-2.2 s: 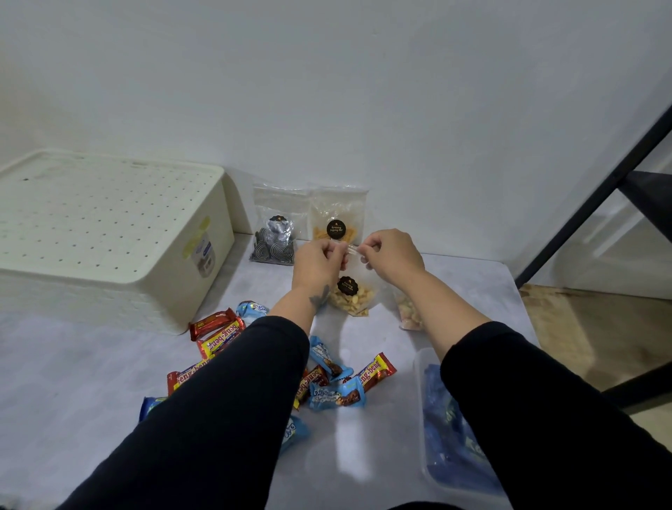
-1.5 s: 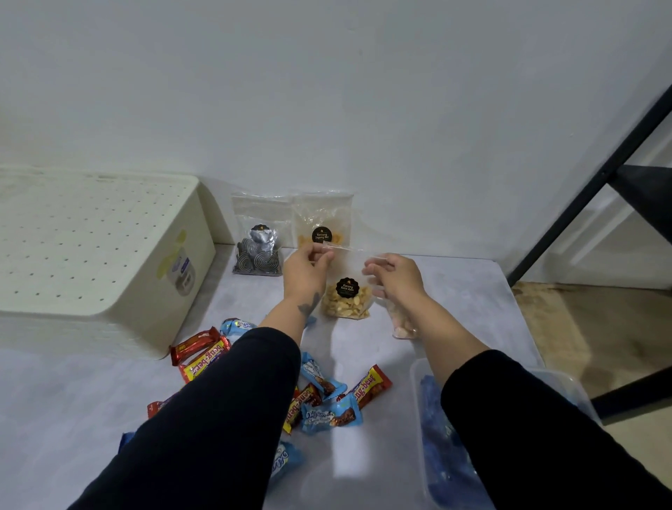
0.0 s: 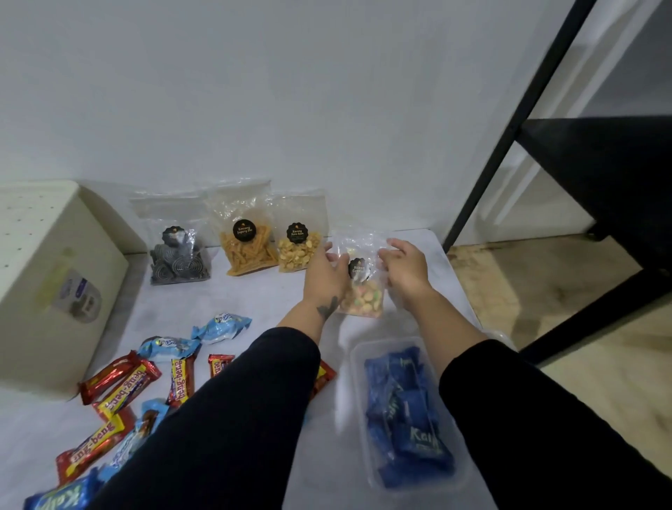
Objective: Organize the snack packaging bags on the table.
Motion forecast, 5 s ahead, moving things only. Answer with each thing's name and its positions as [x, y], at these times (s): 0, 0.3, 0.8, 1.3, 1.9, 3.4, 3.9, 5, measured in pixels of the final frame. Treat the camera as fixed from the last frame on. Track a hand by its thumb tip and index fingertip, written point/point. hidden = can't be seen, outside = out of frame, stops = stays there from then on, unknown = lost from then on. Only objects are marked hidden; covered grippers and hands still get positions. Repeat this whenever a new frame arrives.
clear bag of pastel candies: [361, 277] [351, 275] [344, 288] [343, 289] [343, 288] [334, 292] [331, 290] [352, 288]
left hand: [345, 252]/[332, 242] [333, 240]/[323, 236] [323, 252]/[322, 247] [320, 248]/[321, 249] [324, 249]/[324, 250] [303, 253]/[308, 255] [299, 251]/[306, 255] [345, 241]/[345, 251]
right hand: [380, 252]/[385, 242] [376, 240]/[372, 238] [375, 251]/[368, 248] [365, 253]/[363, 252] [353, 257]/[351, 257] [314, 248]/[317, 252] [345, 257]/[343, 254] [373, 252]/[363, 256]

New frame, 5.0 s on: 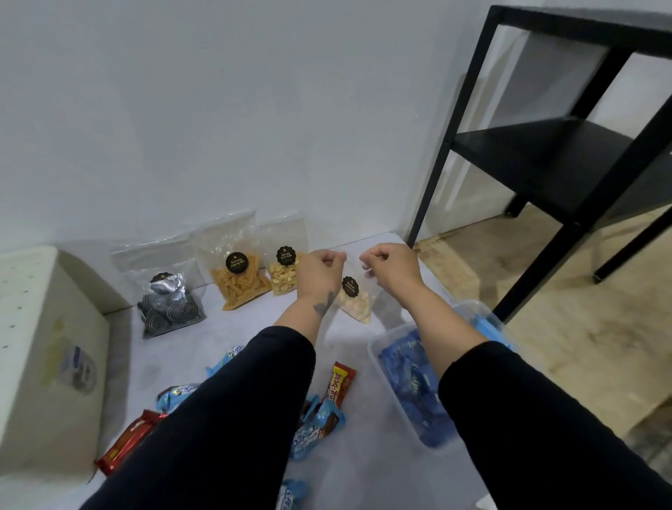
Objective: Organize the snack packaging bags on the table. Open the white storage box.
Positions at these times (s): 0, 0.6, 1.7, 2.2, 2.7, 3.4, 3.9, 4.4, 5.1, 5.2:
clear bag of pastel candies: [355, 291] [353, 275] [341, 240] stops
white perforated box lid: [19, 315] [19, 315] [19, 315] [19, 315] outside outside outside hidden outside outside
left hand: [342, 251]/[344, 260] [338, 252]/[338, 254] [311, 291]/[300, 283] outside outside outside outside unknown
right hand: [367, 256]/[360, 261] [363, 271]/[366, 257] [339, 289]/[339, 271] [88, 473]/[123, 415] outside/[45, 320] outside/[37, 296] outside outside outside outside

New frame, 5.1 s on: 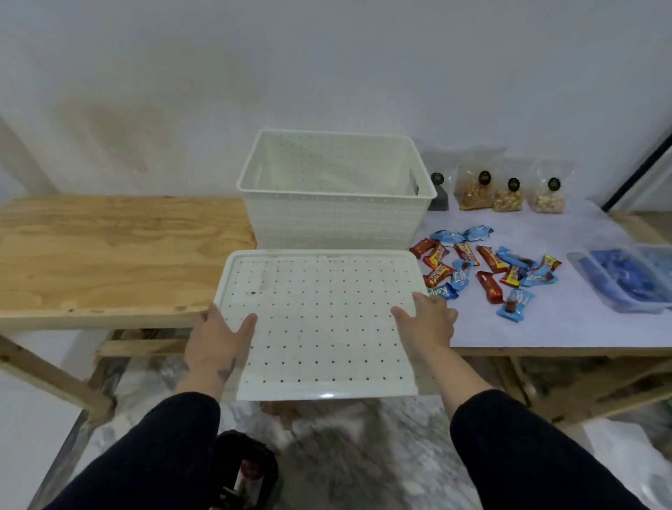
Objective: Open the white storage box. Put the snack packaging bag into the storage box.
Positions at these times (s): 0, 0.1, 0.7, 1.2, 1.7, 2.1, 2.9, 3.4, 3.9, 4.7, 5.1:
white perforated box lid: [323, 321] [325, 323] [332, 317] [303, 295] stops
clear bag of dark cookies: [439, 185] [439, 185] [439, 185] [439, 185] [439, 185] [439, 185] [439, 191] [459, 128] [380, 113] [299, 177] [293, 184]
clear bag of orange snack sticks: [480, 182] [480, 182] [480, 182] [480, 182] [480, 182] [480, 182] [476, 190] [506, 119] [440, 92] [334, 170] [327, 180]
left hand: [252, 312]/[213, 309] [259, 312]/[220, 308] [274, 303]/[244, 284] [395, 271]/[393, 262] [498, 201]/[485, 187] [471, 178]/[448, 166] [436, 192]/[427, 186] [453, 127]/[444, 109] [374, 113]/[373, 89] [280, 173]/[284, 161] [291, 187]/[276, 165]
right hand: [397, 304]/[416, 293] [390, 307]/[410, 298] [386, 303]/[403, 298] [447, 284]/[455, 277] [533, 229]/[530, 218] [511, 189]/[508, 175] [480, 191]/[486, 183] [515, 122]/[517, 114] [449, 89]/[458, 70] [341, 170]/[347, 157] [336, 181]/[340, 169]

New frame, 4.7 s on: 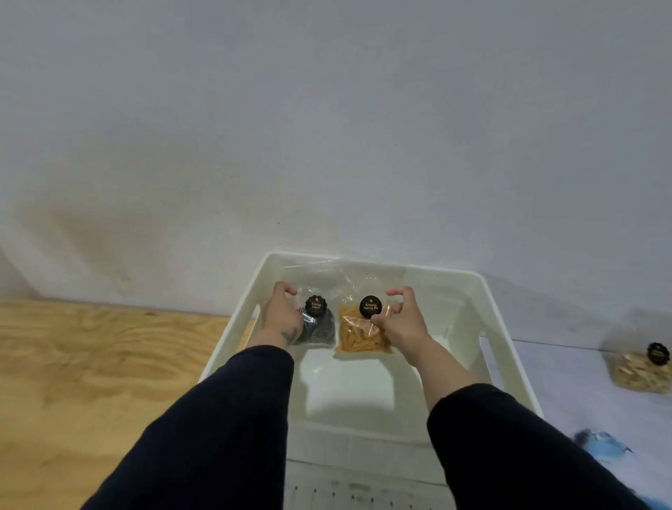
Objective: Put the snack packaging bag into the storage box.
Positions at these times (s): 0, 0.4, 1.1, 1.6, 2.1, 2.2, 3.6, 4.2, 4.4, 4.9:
clear bag of pale yellow snacks: [648, 361] [648, 361] [648, 361] [648, 361] [648, 361] [648, 361] [667, 379] [595, 360] [463, 337] [378, 322]
clear bag of pastel candies: outside outside outside outside outside outside outside outside [578, 313] [448, 312]
clear bag of dark cookies: [315, 311] [308, 312] [297, 307] stops
clear bag of orange snack sticks: [365, 314] [354, 317] stops
left hand: [286, 314]/[294, 295] [302, 328]/[286, 291] [334, 312]/[336, 293] [587, 364]/[571, 337] outside outside [658, 402]/[660, 350] [580, 395]/[573, 317] [446, 372]/[443, 296] [369, 344]/[366, 287]
right hand: [375, 320]/[386, 296] [367, 325]/[374, 304] [387, 332]/[387, 313] [639, 380]/[617, 356] outside outside outside outside [596, 352]/[613, 263] [466, 335]/[468, 270]

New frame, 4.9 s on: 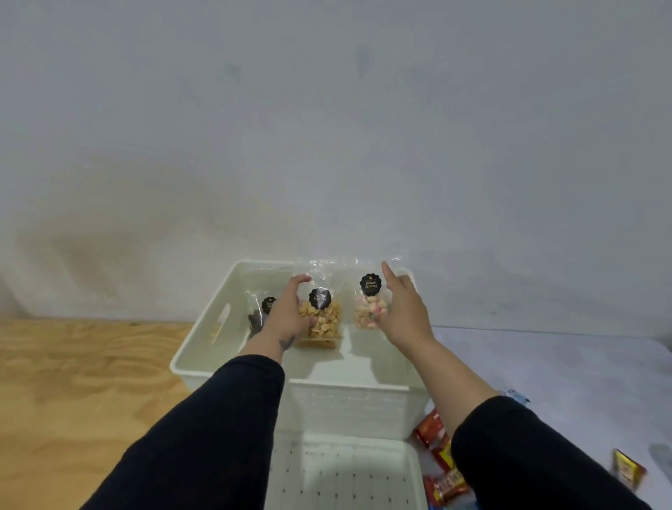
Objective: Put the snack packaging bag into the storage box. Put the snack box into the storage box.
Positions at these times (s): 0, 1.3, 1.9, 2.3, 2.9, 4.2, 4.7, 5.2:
clear bag of pale yellow snacks: [320, 306] [341, 323] stops
clear bag of pastel candies: [372, 293] [368, 325] [377, 319] stops
left hand: [313, 322]/[310, 279] [333, 322]/[333, 297] [374, 308]/[378, 297] [516, 359]/[513, 347] outside outside outside outside
right hand: [386, 310]/[384, 261] [376, 326]/[390, 295] [399, 304]/[400, 283] [566, 371]/[560, 348] outside outside outside outside

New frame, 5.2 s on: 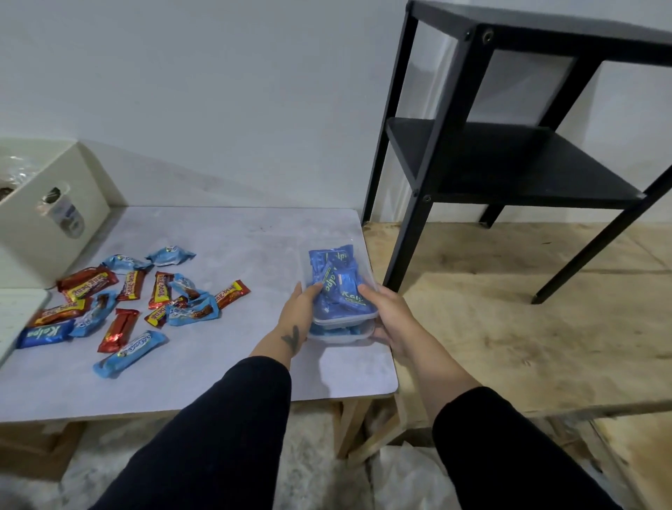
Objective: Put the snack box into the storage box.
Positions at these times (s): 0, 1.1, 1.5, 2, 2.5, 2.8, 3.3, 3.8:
clear tub of dark blue snack packs: [338, 284] outside outside outside outside outside outside outside
clear tub of light blue snack packs: [342, 330] outside outside [7, 233] [32, 251] hidden hidden hidden
left hand: [320, 285]/[323, 286] outside outside outside outside outside/[5, 218] outside/[4, 224] outside
right hand: [358, 288]/[353, 286] outside outside [13, 177]/[37, 161] [19, 170]/[40, 161] outside/[38, 159] outside/[35, 156] outside/[35, 155]

